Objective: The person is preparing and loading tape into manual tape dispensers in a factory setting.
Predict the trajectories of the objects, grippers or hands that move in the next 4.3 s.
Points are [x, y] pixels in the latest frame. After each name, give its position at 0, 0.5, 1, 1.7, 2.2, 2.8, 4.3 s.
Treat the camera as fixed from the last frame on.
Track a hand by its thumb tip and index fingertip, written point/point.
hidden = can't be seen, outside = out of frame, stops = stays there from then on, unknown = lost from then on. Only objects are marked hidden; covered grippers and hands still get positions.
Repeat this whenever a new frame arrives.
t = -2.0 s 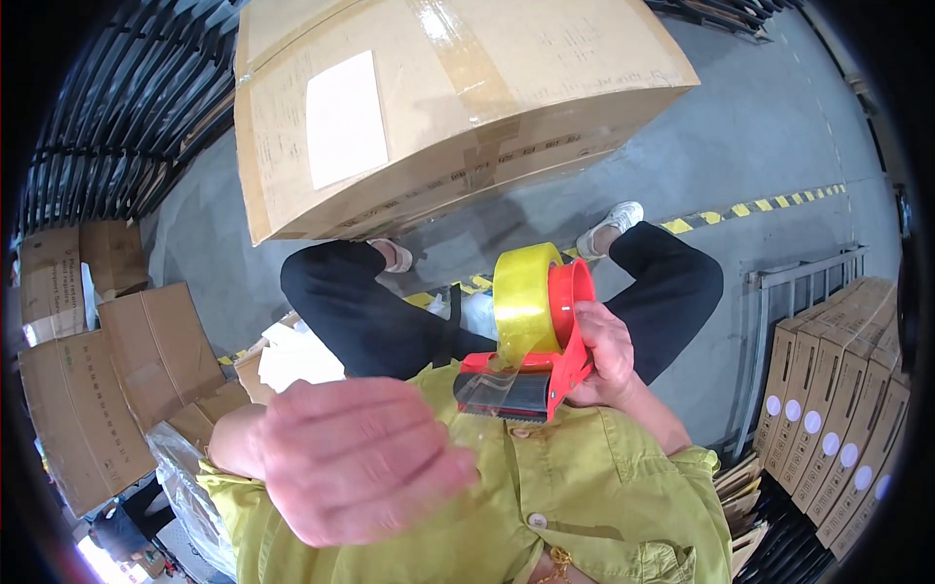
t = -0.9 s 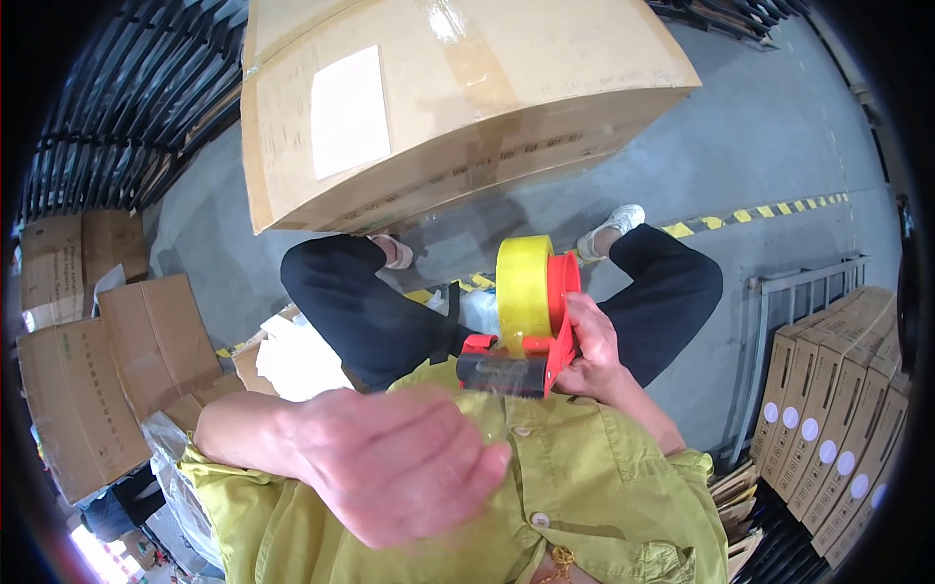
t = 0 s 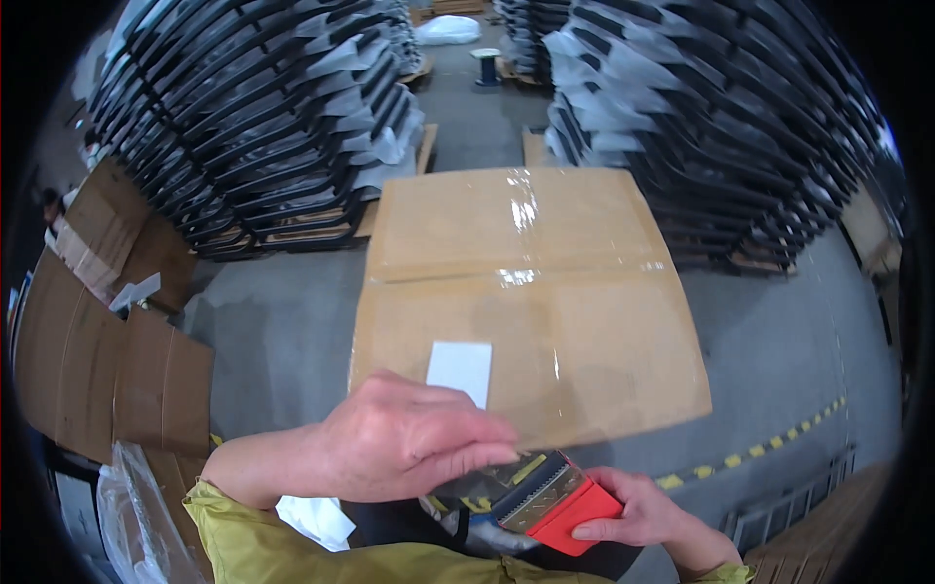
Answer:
red tape dispenser with yellow tape: [562, 507] [424, 449] [201, 444] [155, 402] [124, 347] [235, 171] outside
left hand: [500, 459]/[502, 438] [255, 426]/[263, 392] [99, 437]/[103, 412] [71, 421]/[76, 415] [58, 360]/[54, 345] [186, 147]/[188, 142] outside
right hand: [572, 534]/[572, 483] [438, 481]/[444, 420] [204, 457]/[211, 412] [157, 414]/[160, 400] [118, 360]/[141, 333] [224, 175]/[257, 169] outside

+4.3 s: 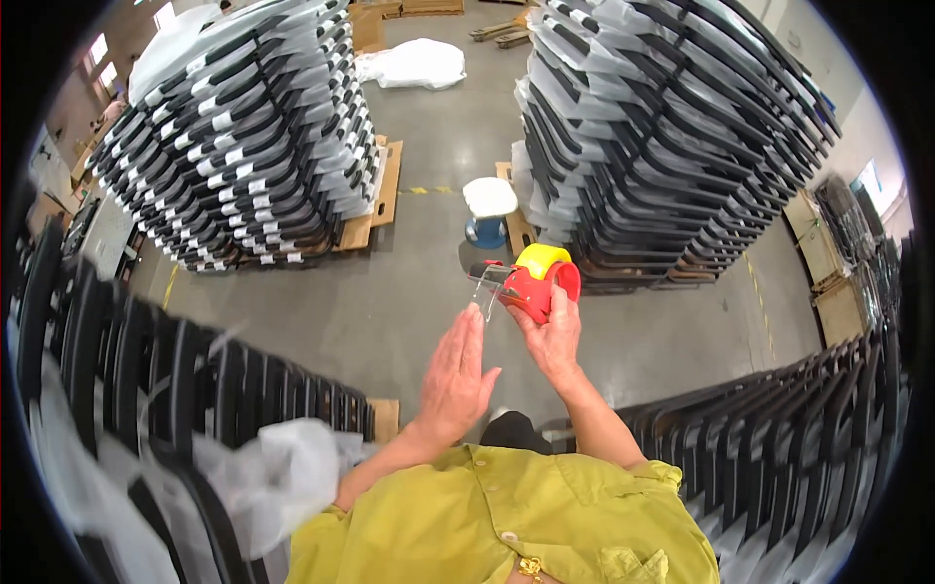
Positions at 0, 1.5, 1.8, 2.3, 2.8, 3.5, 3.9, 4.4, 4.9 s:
red tape dispenser with yellow tape: [532, 283] [472, 10] [493, 5] [516, 12] [535, 9] [570, 18] [587, 22] [598, 22] [608, 26]
left hand: [494, 376]/[479, 318] [434, 38]/[436, 28] [437, 32]/[438, 24] [500, 16]/[505, 9] [527, 6]/[537, 11] [573, 9]/[576, 11] [587, 13]/[588, 12] [596, 19]/[600, 17] [607, 24]/[612, 22]
right hand: [512, 311]/[543, 283] [465, 19]/[474, 12] [487, 11]/[495, 5] [509, 16]/[518, 12] [530, 8]/[537, 9] [568, 17]/[573, 21] [585, 20]/[589, 24] [595, 23]/[598, 28] [607, 26]/[608, 30]

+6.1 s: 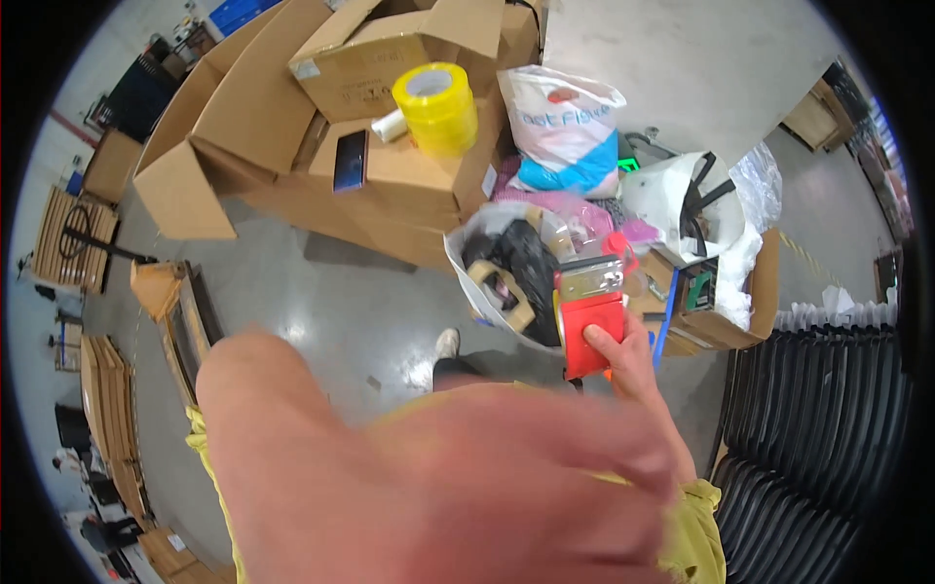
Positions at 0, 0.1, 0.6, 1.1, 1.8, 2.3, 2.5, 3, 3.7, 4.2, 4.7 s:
red tape dispenser with yellow tape: [590, 314] [544, 279] [461, 234] [413, 181] [422, 154] [406, 177] [414, 179] [422, 185] [409, 172] [404, 174] [402, 187]
yellow tape roll: [432, 92] [432, 92] [453, 94] [252, 134] [369, 251] [361, 218] [338, 249] [325, 322] [337, 318] [344, 309] [329, 287]
left hand: [603, 458]/[645, 370] [425, 106]/[432, 91] [443, 137]/[446, 112] [267, 182]/[253, 152] [368, 214]/[377, 229] [351, 187]/[362, 198] [332, 219]/[342, 230] [316, 299]/[330, 309] [339, 306]/[343, 306] [353, 313]/[347, 303] [340, 298]/[338, 284]
right hand: [589, 330]/[591, 308] [541, 288]/[548, 274] [457, 242]/[480, 231] [410, 194]/[434, 176] [416, 162]/[428, 151] [403, 189]/[428, 169] [407, 201]/[427, 174] [425, 207]/[430, 183] [416, 193]/[418, 168] [413, 192]/[411, 165] [412, 209]/[419, 179]

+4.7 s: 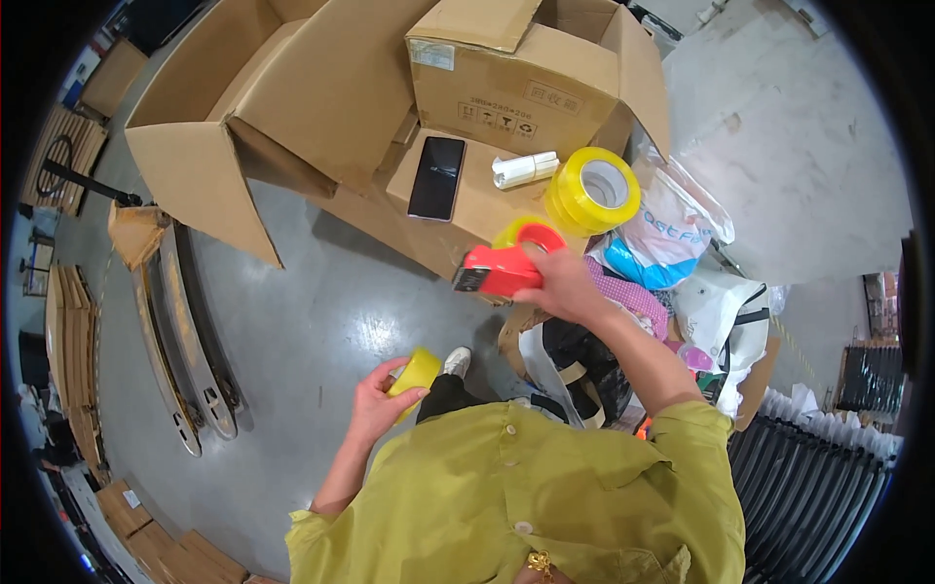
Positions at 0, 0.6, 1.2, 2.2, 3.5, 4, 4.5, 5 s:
red tape dispenser with yellow tape: [508, 263] [678, 383] [678, 475] [672, 480] [484, 434] [391, 367] [342, 324] [450, 349]
yellow tape roll: [413, 380] [505, 210] [499, 210] hidden [480, 476] hidden hidden hidden
blue and orange tape dispenser: [643, 429] [643, 429] [643, 429] [643, 429] [651, 445] [392, 458] [310, 408] [410, 403]
left hand: [426, 392]/[413, 363] [521, 258]/[532, 223] [497, 247]/[495, 220] [641, 501]/[640, 467] [495, 453]/[484, 425] [399, 405]/[397, 375] [345, 351]/[351, 320] [417, 373]/[437, 348]
right hand: [519, 298]/[530, 259] [660, 403]/[675, 380] [675, 484]/[679, 473] [655, 515]/[671, 481] [653, 458]/[651, 444] [434, 467]/[417, 438] [371, 438]/[326, 393] [417, 454]/[417, 429]

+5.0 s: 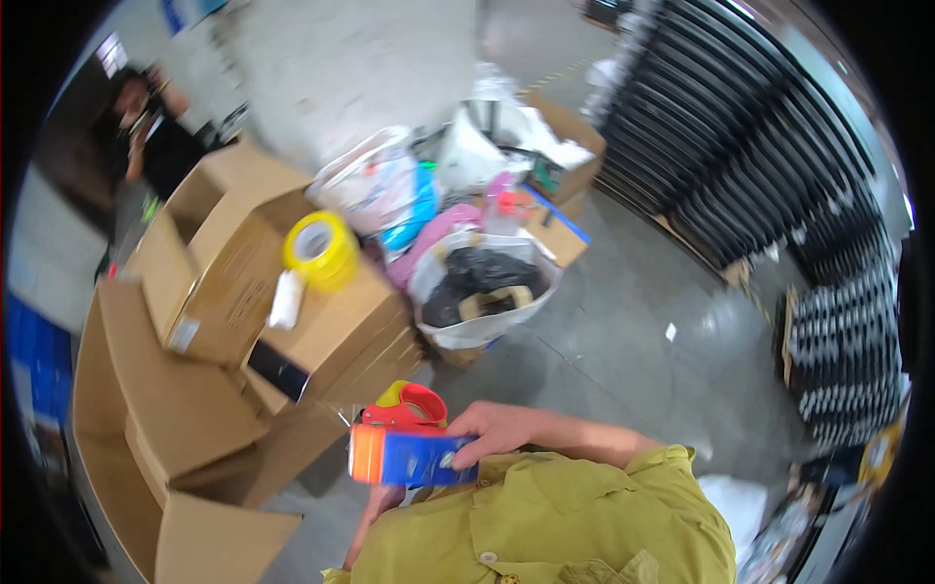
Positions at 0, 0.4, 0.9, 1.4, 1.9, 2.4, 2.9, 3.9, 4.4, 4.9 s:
red tape dispenser with yellow tape: [403, 410] [621, 358] [753, 317] [799, 314] [815, 291] [821, 285] [816, 275] [820, 276] [848, 302] [828, 280]
yellow tape roll: hidden [611, 396] [746, 328] [794, 319] hidden hidden hidden hidden hidden hidden
blue and orange tape dispenser: [412, 457] [760, 348] [800, 361] [837, 361] [843, 319] [848, 299] [841, 289] [839, 304] [847, 338] [830, 315]
left hand: [412, 444]/[402, 421] [624, 376]/[617, 359] [753, 328]/[750, 323] [799, 320]/[796, 315] [816, 296]/[812, 292] [823, 291]/[818, 287] [818, 280]/[814, 276] [820, 274]/[819, 275] [849, 292]/[848, 301] [829, 277]/[826, 280]
right hand: [456, 468]/[442, 460] [757, 371]/[746, 352] [794, 368]/[792, 361] [833, 356]/[832, 359] [843, 318]/[839, 317] [849, 304]/[845, 299] [841, 293]/[839, 288] [838, 302]/[834, 306] [846, 333]/[844, 335] [831, 313]/[827, 314]

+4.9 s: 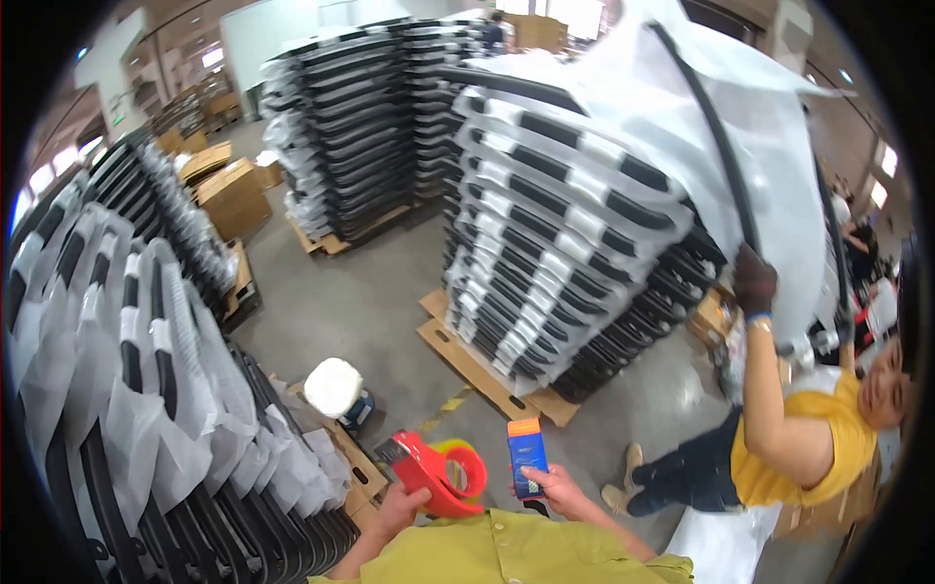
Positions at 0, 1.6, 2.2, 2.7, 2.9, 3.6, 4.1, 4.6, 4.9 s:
red tape dispenser with yellow tape: [435, 473] [337, 447] [358, 388] [320, 305] [300, 288] [258, 213] [232, 197] [233, 169] [233, 162]
blue and orange tape dispenser: [527, 458] hidden [373, 367] [375, 263] [351, 255] [288, 178] [255, 160] [259, 163] [259, 153]
left hand: [427, 491]/[433, 472] [355, 448]/[349, 437] [365, 398]/[363, 391] [310, 307]/[314, 311] [293, 282]/[300, 286] [251, 210]/[256, 216] [229, 194]/[230, 201] [232, 168]/[233, 171] [233, 160]/[233, 164]
right hand: [526, 469]/[518, 468] [368, 422]/[371, 427] [382, 378]/[384, 383] [370, 262]/[373, 273] [346, 253]/[349, 263] [290, 174]/[286, 185] [255, 165]/[259, 164] [258, 165]/[261, 167] [258, 155]/[258, 158]

